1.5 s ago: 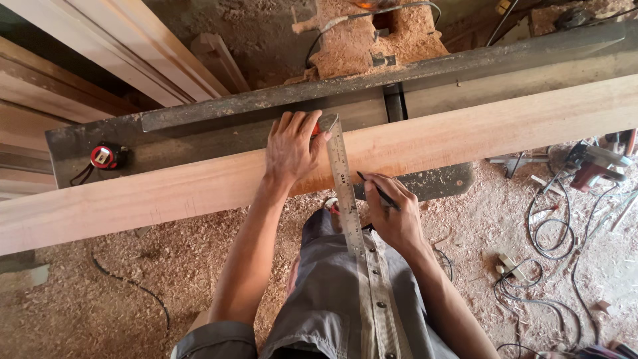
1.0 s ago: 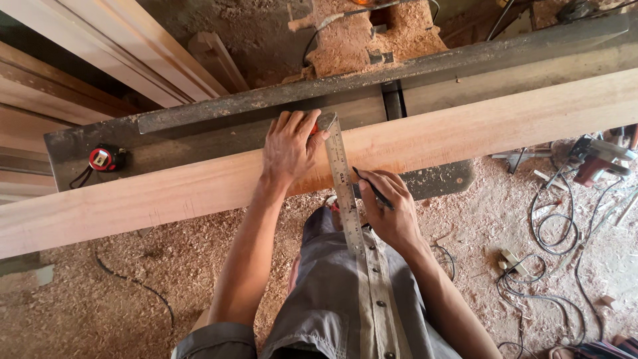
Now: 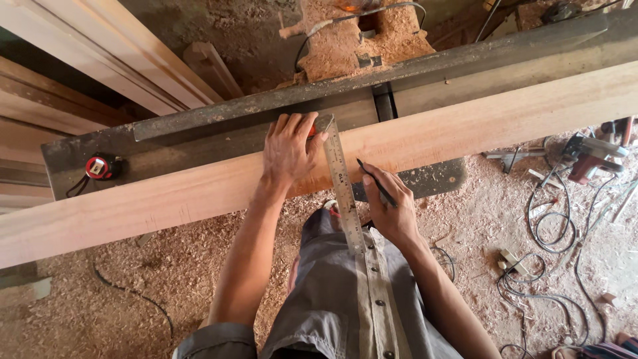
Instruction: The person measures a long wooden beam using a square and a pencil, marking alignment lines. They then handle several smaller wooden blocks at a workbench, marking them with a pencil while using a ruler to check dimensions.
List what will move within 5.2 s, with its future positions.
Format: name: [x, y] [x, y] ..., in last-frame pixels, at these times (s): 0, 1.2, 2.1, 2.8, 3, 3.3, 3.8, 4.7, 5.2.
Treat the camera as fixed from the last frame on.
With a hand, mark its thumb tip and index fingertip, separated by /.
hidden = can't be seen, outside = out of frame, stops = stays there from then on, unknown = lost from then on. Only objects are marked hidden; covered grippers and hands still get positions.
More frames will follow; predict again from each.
steel try square with orange handle: [341, 177] [339, 177] [368, 200] [422, 191] [417, 180] stops
black pencil: [377, 182] [367, 195] [436, 216] [483, 180] [519, 163] [516, 175] stops
left hand: [324, 134]/[312, 113] [325, 132]/[314, 114] [336, 191]/[323, 182] [400, 189]/[387, 189] [380, 184]/[369, 182] [377, 183]/[358, 186] [380, 184]/[347, 193] [380, 180]/[341, 185] [382, 181]/[335, 183]
right hand: [368, 178]/[367, 165] [354, 185]/[351, 184] [429, 226]/[433, 204] [486, 179]/[488, 164] [512, 163]/[514, 146] [508, 168]/[508, 153] [505, 169]/[506, 153] stops

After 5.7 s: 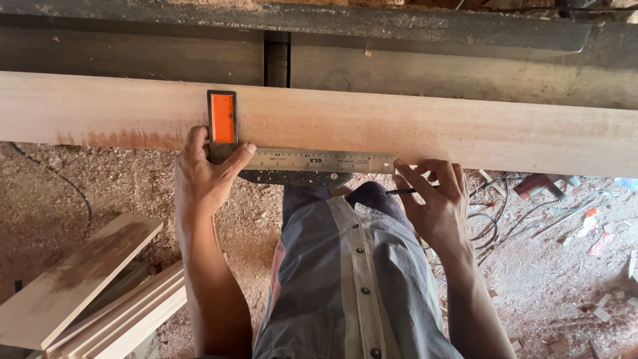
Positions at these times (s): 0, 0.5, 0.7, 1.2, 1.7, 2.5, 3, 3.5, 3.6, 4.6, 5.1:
black pencil: [402, 191] [496, 162] [451, 165] [433, 155] [437, 154] [436, 155] [439, 153] [437, 154] [437, 154] [444, 153] [436, 167]
left hand: [253, 147]/[201, 123] [248, 148]/[218, 145] [246, 148]/[212, 143] [245, 146]/[211, 143] [245, 146]/[213, 144] [245, 147]/[212, 144] [245, 147]/[212, 143] [245, 147]/[213, 143] [244, 146]/[213, 143] [245, 145]/[214, 144] [247, 143]/[209, 135]
right hand: [399, 181]/[400, 165] [454, 162]/[444, 168] [411, 159]/[411, 154] [399, 150]/[401, 146] [402, 150]/[405, 146] [401, 150]/[405, 144] [405, 150]/[408, 145] [404, 149]/[407, 144] [403, 149]/[407, 144] [413, 145]/[410, 140] [407, 149]/[407, 144]

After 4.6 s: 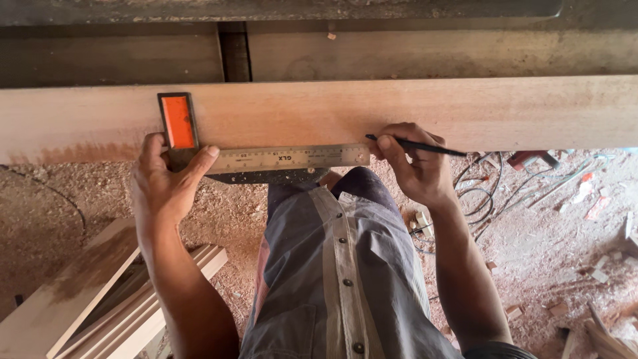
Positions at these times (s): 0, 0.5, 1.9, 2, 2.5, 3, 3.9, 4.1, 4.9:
black pencil: [416, 146] [409, 161] [391, 166] [374, 159] [368, 144] stops
right hand: [384, 139]/[381, 134] [377, 144]/[377, 139] [359, 152]/[351, 143] [345, 152]/[341, 146] [336, 141]/[334, 142] [333, 143]/[332, 142] [339, 141]/[337, 139] stops

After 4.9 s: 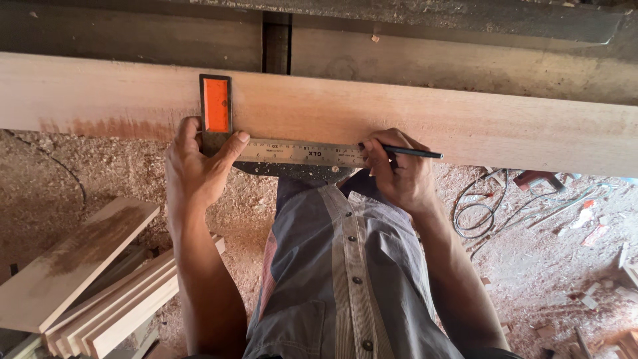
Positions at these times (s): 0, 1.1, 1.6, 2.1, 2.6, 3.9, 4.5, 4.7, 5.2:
steel try square with orange handle: [287, 152] [286, 141] [315, 124] [317, 121] [316, 118] stops
black pencil: [401, 151] [336, 208] [337, 225] [391, 215] [351, 169] [358, 158] [350, 155] [364, 158] [362, 158]
left hand: [246, 138]/[212, 143] [263, 116]/[241, 80] [312, 57]/[308, 21] [308, 58]/[297, 15] [305, 53]/[297, 13] [307, 50]/[299, 8] [307, 46]/[299, 9] [304, 44]/[296, 9] [312, 47]/[299, 10]
right hand: [371, 143]/[368, 143] [313, 193]/[304, 197] [319, 207]/[319, 205] [371, 187]/[369, 178] [336, 153]/[341, 139] [343, 143]/[346, 131] [337, 144]/[337, 129] [350, 141]/[352, 126] [347, 141]/[351, 126]

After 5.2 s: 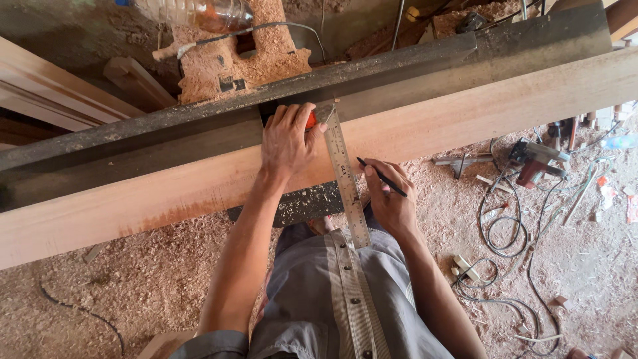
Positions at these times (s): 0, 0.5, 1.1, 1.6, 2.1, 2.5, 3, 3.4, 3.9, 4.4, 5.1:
steel try square with orange handle: [343, 167] [342, 165] [342, 163] [359, 164] [361, 163] [360, 164] [361, 164] [362, 164] stops
black pencil: [383, 177] [382, 176] [395, 183] [406, 179] [398, 181] [392, 180] [406, 182] [402, 182] [401, 184] [409, 175] [407, 190]
left hand: [324, 124]/[310, 107] [325, 122]/[311, 105] [325, 121]/[312, 103] [344, 123]/[330, 103] [343, 124]/[329, 103] [344, 124]/[330, 104] [343, 122]/[330, 104] [346, 122]/[331, 103] stops
right hand: [368, 168]/[367, 160] [368, 168]/[367, 160] [381, 175]/[380, 169] [393, 169]/[393, 161] [386, 174]/[384, 162] [380, 173]/[378, 164] [395, 173]/[393, 165] [389, 173]/[387, 163] [386, 173]/[382, 165] [396, 165]/[393, 155] [389, 181]/[386, 173]

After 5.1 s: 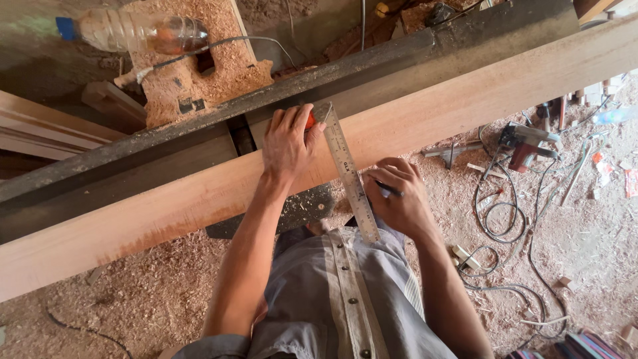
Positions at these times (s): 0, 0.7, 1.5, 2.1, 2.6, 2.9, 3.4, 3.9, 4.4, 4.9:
steel try square with orange handle: [345, 163] [342, 163] [311, 154] [421, 156] [485, 175] [470, 179] [439, 167] stops
black pencil: [387, 187] [474, 191] [555, 176] [552, 143] [524, 163] [515, 164] [529, 141] [534, 144] stops
left hand: [323, 124]/[308, 107] [308, 137]/[308, 112] [279, 131]/[267, 129] [384, 144]/[379, 149] [455, 160]/[442, 141] [443, 181]/[423, 176] [398, 179]/[388, 180] [397, 177]/[382, 186] [398, 176]/[374, 191] [401, 171]/[379, 184]
right hand: [368, 180]/[365, 172] [461, 180]/[457, 175] [545, 167]/[527, 172] [531, 155]/[535, 131] [527, 161]/[528, 153] [524, 165]/[523, 151] [522, 145]/[521, 124] [519, 142]/[518, 124] stops

